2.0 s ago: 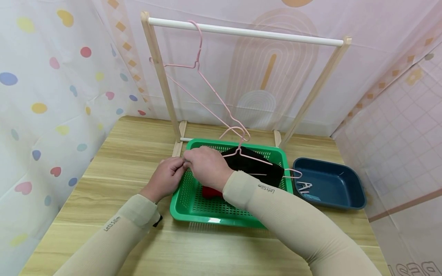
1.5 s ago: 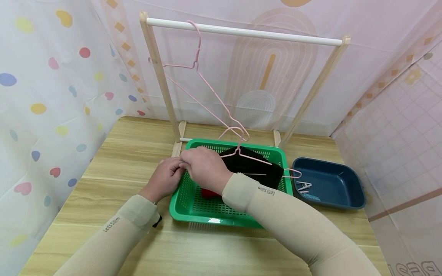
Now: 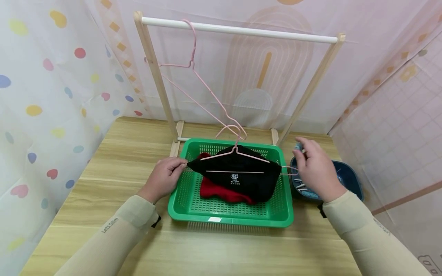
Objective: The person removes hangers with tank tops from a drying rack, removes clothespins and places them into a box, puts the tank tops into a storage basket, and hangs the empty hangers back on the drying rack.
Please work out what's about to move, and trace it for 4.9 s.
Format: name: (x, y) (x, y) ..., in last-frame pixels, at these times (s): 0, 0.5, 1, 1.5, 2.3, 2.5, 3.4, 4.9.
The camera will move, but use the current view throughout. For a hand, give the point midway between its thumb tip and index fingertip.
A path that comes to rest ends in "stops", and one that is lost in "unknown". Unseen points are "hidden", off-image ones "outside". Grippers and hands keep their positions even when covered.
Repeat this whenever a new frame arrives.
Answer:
teal clothespin: hidden (315, 164) (319, 177) (318, 181) (317, 183) (317, 183) (313, 187) hidden

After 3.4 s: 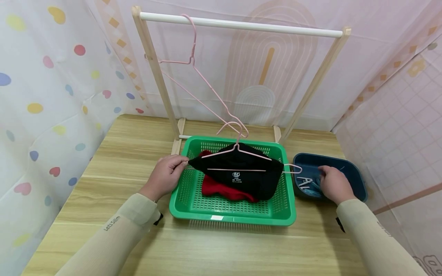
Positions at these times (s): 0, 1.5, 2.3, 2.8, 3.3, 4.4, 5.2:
right hand: (307, 172) (276, 156) (265, 158) (263, 161) stops

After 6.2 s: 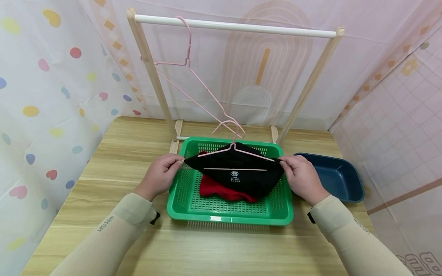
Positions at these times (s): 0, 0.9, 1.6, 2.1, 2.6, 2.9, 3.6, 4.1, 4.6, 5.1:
pink wire hanger: (233, 158) (228, 156) (224, 155) (219, 153) (214, 151) (213, 150) (214, 149) (215, 149) (217, 151) (222, 154)
left hand: (175, 161) (170, 160) (166, 160) (162, 159) (159, 159) (159, 158) (159, 157) (160, 159) (161, 160) (164, 160)
right hand: (268, 160) (272, 160) (274, 160) (277, 159) (277, 160) (277, 163) (272, 162) (274, 159) (272, 157) (270, 159)

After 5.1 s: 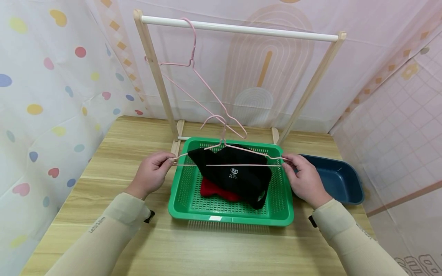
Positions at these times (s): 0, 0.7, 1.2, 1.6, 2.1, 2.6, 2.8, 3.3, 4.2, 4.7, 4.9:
pink wire hanger: (224, 154) (232, 157) (235, 159) (237, 159) (239, 158) (242, 158) (245, 158) (249, 158) (257, 157) (263, 156) (265, 155)
left hand: (166, 159) (173, 161) (176, 161) (178, 159) (183, 159) (184, 159) (184, 159) (183, 160) stops
right hand: (271, 160) (268, 163) (267, 166) (268, 168) (270, 167) (274, 167) (277, 167) (282, 166) (289, 165) (295, 165) (297, 165)

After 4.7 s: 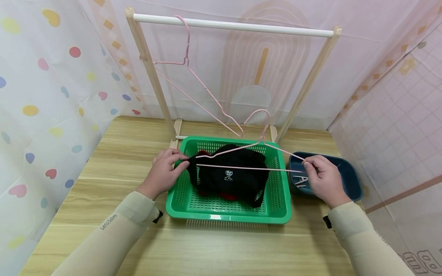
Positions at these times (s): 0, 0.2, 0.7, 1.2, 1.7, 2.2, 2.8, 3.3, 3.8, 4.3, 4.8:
pink wire hanger: (260, 154) (262, 153) (266, 152) (269, 150) (271, 149) (274, 149) (279, 145) (280, 141) (278, 130) (269, 107) (257, 77)
right hand: (293, 163) (294, 163) (296, 161) (299, 161) (302, 161) (305, 161) (310, 157) (310, 154) (307, 146) (299, 129) (289, 107)

